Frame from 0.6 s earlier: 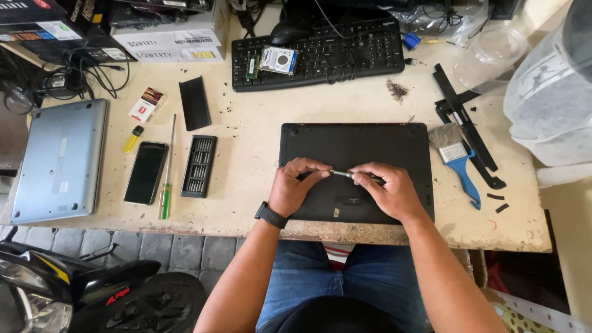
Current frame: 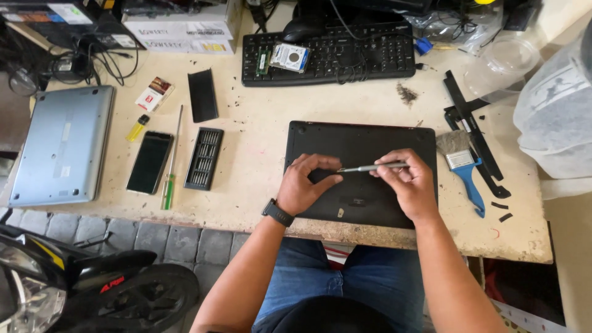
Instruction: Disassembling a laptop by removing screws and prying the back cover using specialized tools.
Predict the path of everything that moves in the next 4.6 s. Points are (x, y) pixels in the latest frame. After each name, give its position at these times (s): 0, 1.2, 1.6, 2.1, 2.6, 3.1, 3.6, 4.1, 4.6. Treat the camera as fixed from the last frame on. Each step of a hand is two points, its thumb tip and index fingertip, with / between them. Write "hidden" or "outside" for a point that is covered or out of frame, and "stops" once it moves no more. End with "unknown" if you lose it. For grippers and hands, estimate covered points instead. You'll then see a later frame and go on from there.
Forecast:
silver precision screwdriver: (372, 167) (286, 153) hidden hidden hidden (285, 131) (285, 135) (282, 143) hidden
left hand: (339, 176)/(335, 161) (304, 183)/(281, 153) (306, 184)/(283, 154) (306, 182)/(283, 154) (305, 182)/(284, 157) (307, 184)/(283, 155) (299, 185)/(287, 173) (300, 186)/(294, 162) (301, 187)/(295, 168)
right hand: (379, 168)/(382, 160) (288, 149)/(279, 140) (283, 153)/(277, 141) (284, 154)/(274, 135) (284, 155)/(286, 147) (285, 147)/(286, 148) (283, 150)/(282, 150) (289, 158)/(263, 140) (294, 146)/(297, 157)

